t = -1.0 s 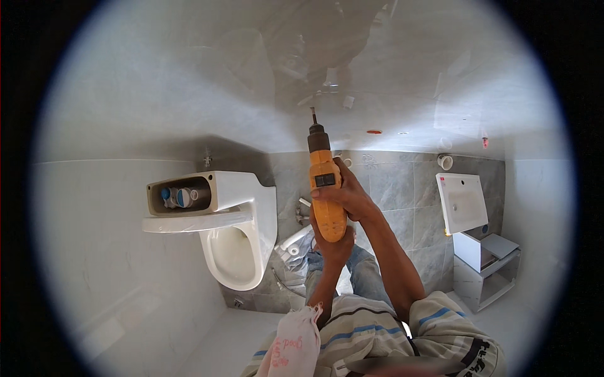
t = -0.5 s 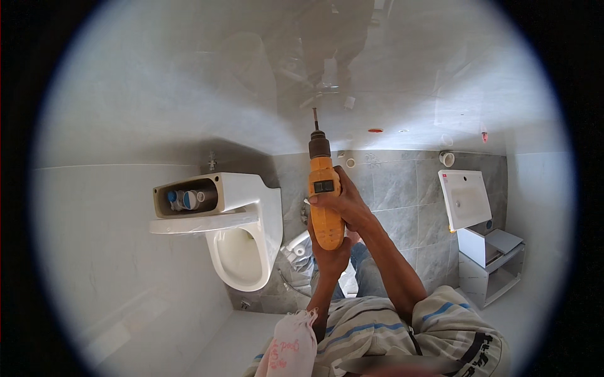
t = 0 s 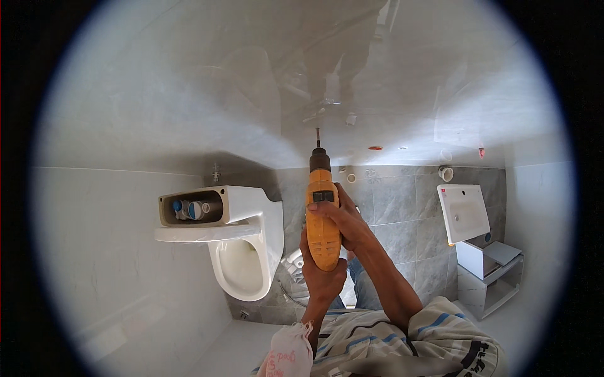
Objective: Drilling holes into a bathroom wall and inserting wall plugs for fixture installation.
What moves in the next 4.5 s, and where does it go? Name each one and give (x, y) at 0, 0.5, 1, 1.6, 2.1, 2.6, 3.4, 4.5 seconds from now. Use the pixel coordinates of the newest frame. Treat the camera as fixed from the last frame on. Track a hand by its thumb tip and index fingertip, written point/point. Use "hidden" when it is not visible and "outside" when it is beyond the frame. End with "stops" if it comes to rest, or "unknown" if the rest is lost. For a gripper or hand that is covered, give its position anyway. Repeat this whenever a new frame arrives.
orange corded electric drill: (322, 212) (319, 205) (322, 244) (305, 144) (301, 145) (323, 178) (397, 215) (374, 209)
left hand: (340, 261)/(308, 229) (339, 249)/(312, 221) (328, 282)/(308, 254) (278, 172)/(283, 152) (267, 167)/(277, 147) (299, 206)/(297, 175) (338, 308)/(339, 305) (329, 275)/(327, 277)
right hand: (310, 207)/(318, 194) (307, 200)/(316, 185) (313, 242)/(321, 227) (322, 132)/(328, 136) (321, 134)/(326, 140) (346, 162)/(336, 159) (404, 197)/(403, 200) (380, 191)/(391, 189)

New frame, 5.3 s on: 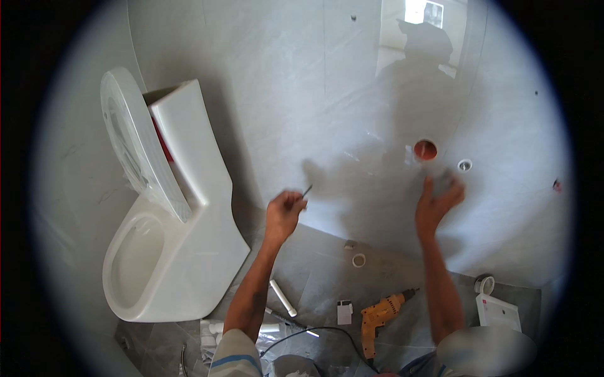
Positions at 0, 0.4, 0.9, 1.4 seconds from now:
thin dark drill bit: (307, 191) (345, 43) (350, 27) (347, 23)
left hand: (303, 202)/(299, 200) (345, 56)/(338, 58) (353, 34)/(344, 37) (362, 27)/(348, 29)
right hand: (426, 180)/(451, 180) (416, 41)/(432, 27) (403, 45)/(421, 31) (398, 47)/(416, 33)

